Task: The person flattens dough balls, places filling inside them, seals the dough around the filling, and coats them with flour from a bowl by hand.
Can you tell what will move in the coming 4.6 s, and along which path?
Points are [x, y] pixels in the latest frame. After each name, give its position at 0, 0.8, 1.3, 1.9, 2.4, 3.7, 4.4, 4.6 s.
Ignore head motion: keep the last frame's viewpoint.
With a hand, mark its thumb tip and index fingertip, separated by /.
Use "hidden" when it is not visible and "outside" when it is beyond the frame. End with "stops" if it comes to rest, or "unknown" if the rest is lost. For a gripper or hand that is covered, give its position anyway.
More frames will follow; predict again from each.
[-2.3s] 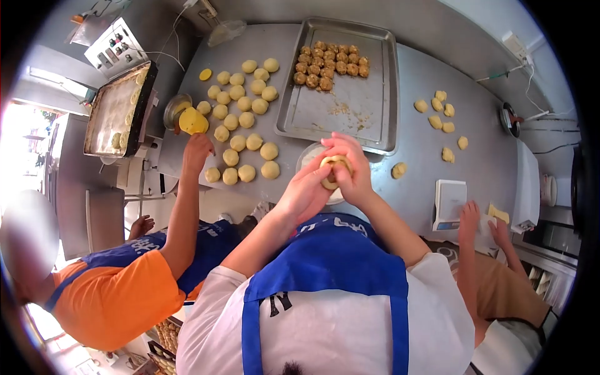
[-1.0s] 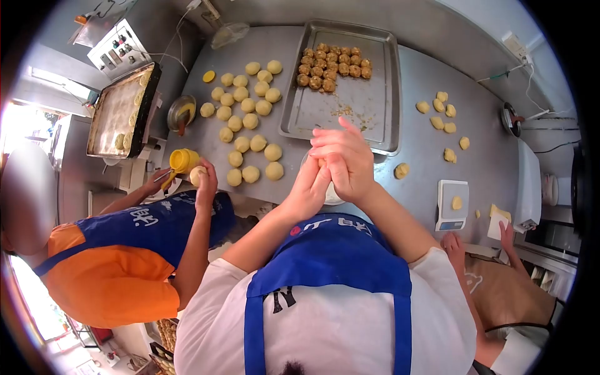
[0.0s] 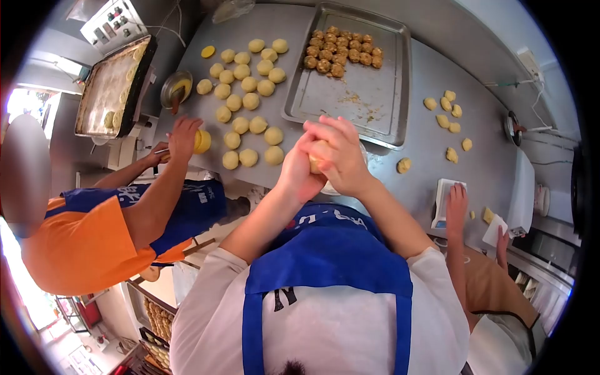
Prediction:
yellow dough piece: [316, 163] [223, 130] [240, 126] stops
yellow dough piece: [404, 165] [404, 165] [404, 165] [394, 167] [349, 190] [329, 123] [353, 150] [359, 156]
brown filling ball: [377, 62] [377, 62] [377, 62] [377, 62] [377, 62] [377, 61] [348, 152] [354, 155]
left hand: [310, 129]/[329, 127] [231, 129]/[216, 119] [322, 135]/[343, 148] [332, 149]/[351, 154] [339, 131]/[377, 145] [327, 111]/[331, 111] [351, 143]/[359, 141] [356, 141]/[368, 144]
right hand: [314, 168]/[307, 144] [338, 188]/[344, 167] [329, 188]/[332, 165] [396, 173]/[401, 162] [344, 203]/[357, 143] [379, 63]/[381, 52] [351, 165]/[362, 125] [348, 167]/[361, 141]

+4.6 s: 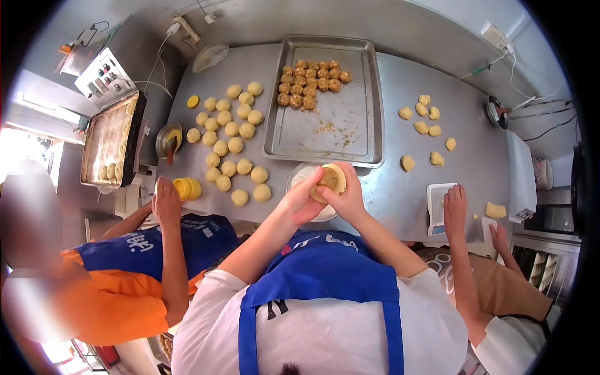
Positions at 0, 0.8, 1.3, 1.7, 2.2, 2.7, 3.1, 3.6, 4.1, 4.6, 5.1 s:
yellow dough piece: [329, 182] [309, 180] [312, 180] [301, 179] [313, 179] [299, 185] [289, 189] [281, 194] [240, 182] stops
yellow dough piece: [406, 187] [406, 187] [406, 187] [406, 187] [406, 187] [406, 187] [406, 187] [406, 187] [406, 187] [408, 185] [321, 199]
brown filling ball: [327, 182] [311, 180] [308, 179] [305, 178] hidden hidden hidden hidden hidden hidden hidden
left hand: [319, 169]/[334, 170] [297, 177]/[313, 165] [314, 185]/[319, 164] [298, 178]/[299, 155] [313, 180]/[318, 162] [279, 164]/[302, 157] [255, 164]/[295, 157] [260, 179]/[282, 174] [260, 186]/[239, 177] [291, 176]/[316, 182] [310, 175]/[332, 179]
right hand: [317, 194]/[326, 168] [322, 187]/[319, 159] [316, 177]/[308, 164] [314, 174]/[301, 171] [317, 178]/[301, 165] [289, 206]/[280, 179] [285, 194]/[271, 176] [274, 192]/[272, 165] [327, 221]/[324, 202] [379, 190]/[383, 183] [326, 203]/[333, 187]

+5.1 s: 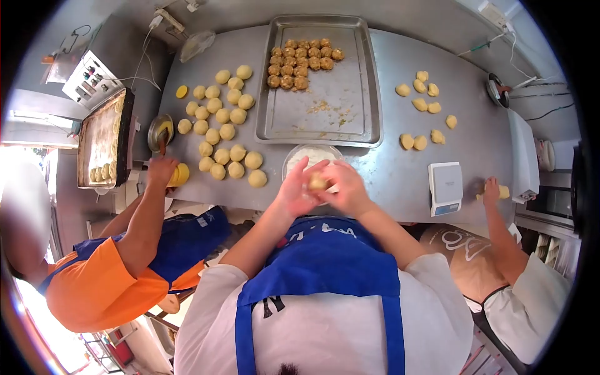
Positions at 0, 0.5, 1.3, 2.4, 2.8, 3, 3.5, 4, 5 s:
yellow dough piece: [318, 183] [295, 196] [280, 145] [293, 156] [309, 169] [314, 170] [299, 156] [294, 161] [290, 169]
brown filling ball: [301, 83] [301, 83] [301, 83] [302, 157] [314, 168] [318, 167] [310, 153] [304, 160] hidden
left hand: [304, 159]/[327, 162] [266, 155]/[305, 143] [244, 135]/[284, 122] [286, 146]/[300, 143] [299, 160]/[314, 153] [302, 160]/[319, 151] [289, 154]/[304, 141] [284, 156]/[299, 138] [299, 166]/[304, 142]
right hand: [323, 188]/[329, 170] [278, 174]/[275, 146] [281, 139]/[285, 129] [298, 156]/[295, 129] [310, 178]/[314, 149] [312, 162]/[309, 149] [303, 158]/[302, 142] [303, 158]/[293, 143] [305, 159]/[295, 156]

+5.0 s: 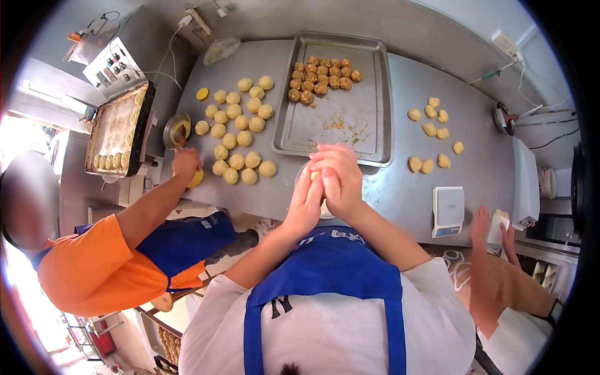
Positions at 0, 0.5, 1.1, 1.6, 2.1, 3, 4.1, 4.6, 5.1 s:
yellow dough piece: [316, 175] [311, 179] [304, 176] [262, 190] [244, 197] stops
yellow dough piece: [414, 164] [414, 164] [414, 164] [414, 164] [383, 173] [312, 192] [301, 200] [298, 175] [305, 181]
brown filling ball: [307, 97] [307, 97] [307, 97] [307, 97] [307, 97] [307, 97] [307, 97] [303, 93] [325, 111]
left hand: [319, 175]/[324, 154] [309, 175]/[311, 149] [307, 186]/[303, 152] [281, 168]/[307, 162] [237, 194]/[241, 193] [294, 175]/[311, 172] [270, 152]/[317, 155] [281, 156]/[293, 154] [296, 164]/[301, 163]
right hand: [327, 169]/[318, 165] [320, 170]/[310, 170] [319, 177]/[303, 169] [295, 199]/[288, 174] [412, 154]/[416, 145] [306, 196]/[307, 184] [293, 175]/[290, 161] [297, 95]/[297, 88] [323, 108]/[327, 105]

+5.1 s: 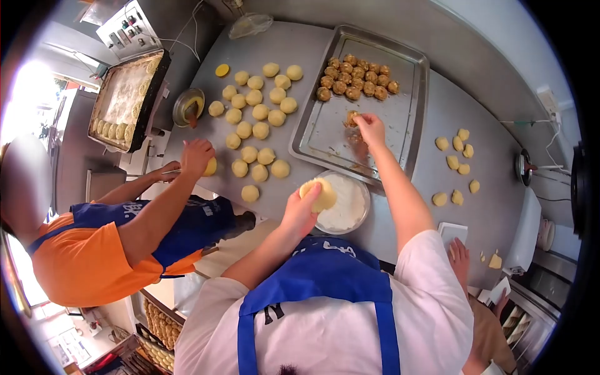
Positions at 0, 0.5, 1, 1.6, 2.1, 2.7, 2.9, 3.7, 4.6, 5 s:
yellow dough piece: [319, 194] [343, 219] [350, 229] [324, 242] [318, 222] [292, 230] [301, 226] hidden [276, 210] [247, 194]
yellow dough piece: [418, 239] [418, 239] [418, 239] [418, 239] [418, 239] [418, 239] [418, 239] [418, 239] [418, 239] [404, 218]
brown filling ball: [352, 119] [341, 200] [351, 200] [328, 216] hidden hidden hidden hidden hidden hidden
left hand: [316, 184]/[320, 181] [335, 201]/[350, 197] [336, 210]/[353, 200] [315, 220]/[332, 204] [314, 221]/[325, 194] [298, 225]/[305, 198] [304, 226]/[317, 200] [316, 224]/[330, 200] [260, 193]/[273, 192] [251, 193]/[243, 188]
right hand: [354, 120]/[358, 116] [336, 223]/[340, 190] [329, 231]/[344, 199] [326, 228]/[322, 211] [336, 216]/[319, 196] [311, 218]/[292, 194] [321, 213]/[305, 200] [328, 230]/[308, 218] [355, 216]/[356, 212] [402, 218]/[412, 209]

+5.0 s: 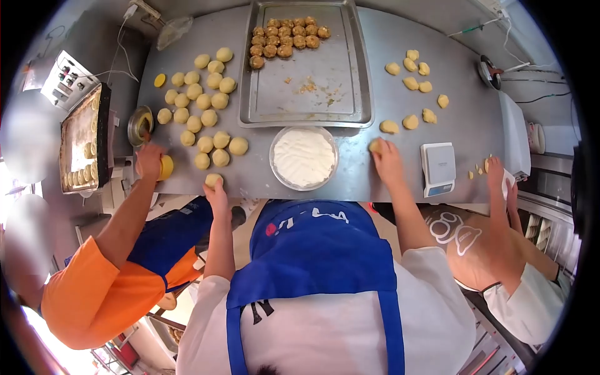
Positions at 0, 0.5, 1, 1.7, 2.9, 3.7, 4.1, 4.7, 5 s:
yellow dough piece: [376, 146] [376, 155] [312, 155] hidden [222, 126] [258, 127] [293, 156] [286, 162] [285, 174]
brown filling ball: [257, 62] [257, 62] [257, 62] [257, 62] [255, 61] [279, 133] [301, 149] [293, 147] [293, 158]
left hand: [218, 179]/[211, 178] [209, 189]/[196, 190] [259, 168]/[262, 160] [257, 144]/[297, 137] [234, 142]/[241, 137] [260, 126]/[271, 122] [281, 140]/[298, 134] [274, 143]/[290, 126] [277, 148]/[290, 125]
right hand: [377, 151]/[384, 138] [368, 162]/[372, 151] [320, 158]/[323, 145] [259, 223]/[251, 157] [249, 63]/[247, 50] [277, 134]/[276, 97] [294, 171]/[296, 130] [289, 151]/[281, 131] [290, 149]/[277, 138]

